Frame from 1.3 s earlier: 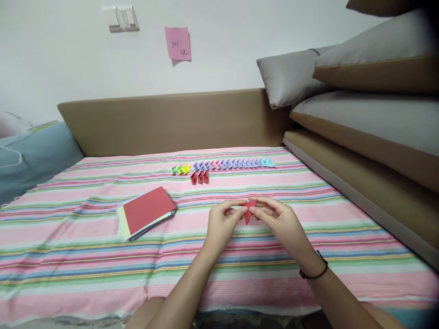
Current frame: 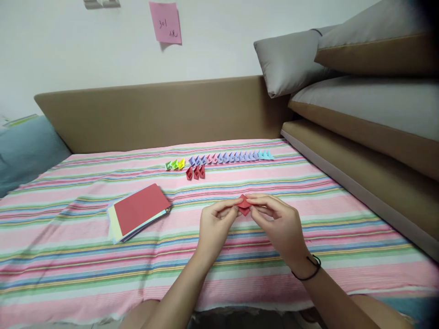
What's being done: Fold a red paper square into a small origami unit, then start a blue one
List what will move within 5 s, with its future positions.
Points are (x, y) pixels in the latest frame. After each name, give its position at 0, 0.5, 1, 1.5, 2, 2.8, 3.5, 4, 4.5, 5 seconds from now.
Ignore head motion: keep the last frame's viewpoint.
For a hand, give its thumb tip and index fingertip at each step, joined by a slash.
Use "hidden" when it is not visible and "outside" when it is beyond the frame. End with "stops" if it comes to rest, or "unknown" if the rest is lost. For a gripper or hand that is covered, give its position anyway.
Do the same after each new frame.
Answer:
red folded origami paper: (244, 206) (237, 204) (237, 209) (233, 212) (233, 220) (236, 209) (236, 215) (242, 213) stops
left hand: (243, 206)/(244, 199) (241, 207)/(231, 197) (240, 205)/(237, 200) (245, 217)/(241, 204) (241, 215)/(240, 212) (239, 203)/(237, 209) (240, 216)/(241, 222) (240, 210)/(246, 211) (244, 208)/(246, 210) (242, 207)/(244, 208)
right hand: (252, 208)/(246, 203) (251, 202)/(245, 197) (236, 216)/(236, 220) (237, 219)/(238, 228) (237, 224)/(242, 234) (240, 212)/(241, 221) (243, 213)/(241, 215) (246, 211)/(244, 212) (247, 211)/(246, 210) (249, 210)/(249, 211)

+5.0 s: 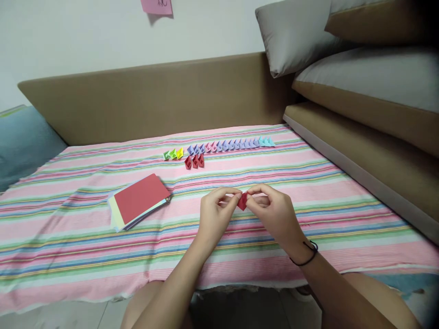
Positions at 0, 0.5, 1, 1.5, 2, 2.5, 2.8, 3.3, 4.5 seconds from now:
left hand: (240, 194)/(243, 195) (234, 188)/(236, 181) (243, 210)/(233, 209) (239, 205)/(240, 207) (243, 200)/(236, 196) (246, 206)/(237, 206) (249, 205)/(234, 191) (245, 199)/(242, 201) (249, 205)/(240, 200)
right hand: (247, 198)/(247, 198) (253, 189)/(251, 188) (255, 205)/(255, 206) (257, 202)/(255, 205) (249, 198)/(254, 200) (248, 204)/(253, 206) (248, 204)/(252, 199) (244, 202)/(248, 190) (243, 196)/(249, 208)

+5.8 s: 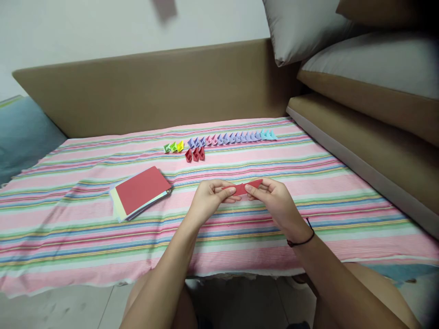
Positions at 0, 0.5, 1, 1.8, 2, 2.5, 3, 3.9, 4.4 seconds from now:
red folded origami paper: (242, 189) (241, 189) (234, 183) (237, 186) (235, 186) (237, 190) (237, 185) (232, 181) (237, 184)
left hand: (244, 190)/(238, 189) (245, 194)/(237, 190) (244, 189)/(239, 183) (231, 177)/(231, 183) (227, 176)/(229, 182) (238, 186)/(234, 184) (231, 179)/(226, 168) (232, 176)/(229, 171) (233, 178)/(237, 169)
right hand: (245, 186)/(247, 188) (244, 186)/(246, 189) (247, 186)/(246, 185) (248, 185)/(255, 184) (245, 186)/(247, 182) (241, 193)/(242, 193) (244, 185)/(241, 183) (239, 190)/(237, 183) (246, 185)/(240, 173)

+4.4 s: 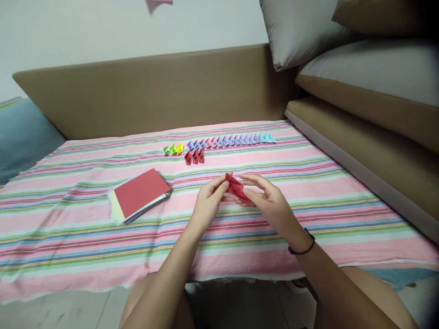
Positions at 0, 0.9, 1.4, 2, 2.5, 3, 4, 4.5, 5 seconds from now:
red folded origami paper: (236, 187) (239, 191) (243, 193) (251, 194) (253, 195) (250, 195) (241, 192) (240, 202) (236, 201)
left hand: (232, 182)/(237, 173) (244, 193)/(248, 186) (246, 194)/(245, 178) (258, 197)/(257, 183) (257, 196)/(256, 185) (255, 197)/(254, 186) (243, 191)/(239, 193) (242, 201)/(239, 199) (228, 180)/(227, 188)
right hand: (245, 188)/(239, 177) (243, 191)/(240, 191) (246, 190)/(250, 182) (253, 186)/(250, 186) (252, 187)/(250, 189) (249, 191)/(247, 188) (241, 198)/(242, 194) (240, 208)/(240, 204) (241, 208)/(242, 203)

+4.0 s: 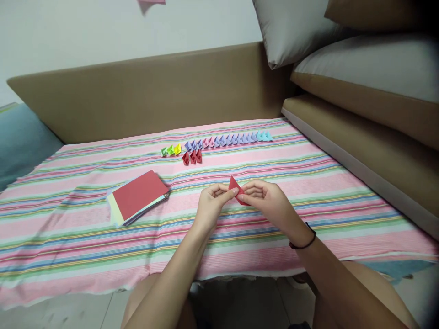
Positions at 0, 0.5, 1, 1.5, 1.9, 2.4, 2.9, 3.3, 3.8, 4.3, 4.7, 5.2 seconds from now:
red folded origami paper: (237, 191) (237, 201) (233, 200) (232, 201) (236, 196) (233, 196) (232, 185) (237, 187) (240, 186) (236, 189) (233, 190) (231, 191)
left hand: (239, 190)/(235, 192) (239, 200)/(236, 198) (224, 180)/(224, 187) (238, 190)/(230, 195) (239, 190)/(237, 190) (233, 184)/(235, 192) (238, 188)/(241, 182) (236, 189)/(242, 175) (237, 191)/(240, 172) (236, 196)/(236, 176) (235, 196)/(234, 180) (231, 192)/(235, 190)
right hand: (238, 197)/(239, 193) (237, 207)/(237, 203) (238, 207)/(239, 202) (234, 206)/(235, 201) (237, 202)/(239, 196) (236, 200)/(238, 190) (240, 192)/(235, 184) (243, 188)/(239, 184) (240, 192)/(239, 187) (243, 190)/(238, 189) (242, 191)/(235, 191) (240, 193)/(233, 192)

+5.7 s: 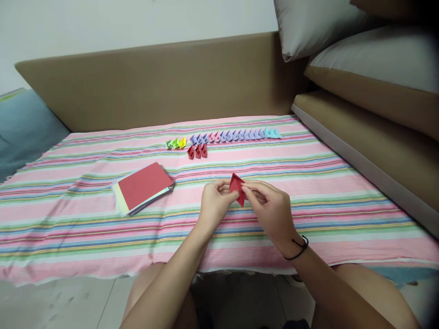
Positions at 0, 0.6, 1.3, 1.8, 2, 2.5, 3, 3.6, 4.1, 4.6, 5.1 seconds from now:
red folded origami paper: (237, 188) (236, 191) (245, 183) (237, 182) (241, 186) (242, 188) (243, 189) (240, 189) (231, 194) (197, 185) (208, 156)
left hand: (241, 193)/(242, 185) (240, 195)/(241, 185) (249, 195)/(242, 181) (247, 187)/(241, 186) (248, 188)/(238, 191) (248, 190)/(241, 191) (242, 184)/(242, 187) (243, 187)/(242, 186) (228, 187)/(229, 192) (188, 176)/(190, 181) (170, 177)/(176, 180)
right hand: (247, 189)/(240, 188) (246, 190)/(238, 190) (250, 184)/(245, 184) (244, 192)/(244, 188) (247, 190)/(244, 185) (244, 195)/(243, 184) (250, 184)/(244, 181) (251, 185)/(245, 179) (242, 191)/(236, 185) (210, 194)/(213, 193) (211, 158)/(214, 161)

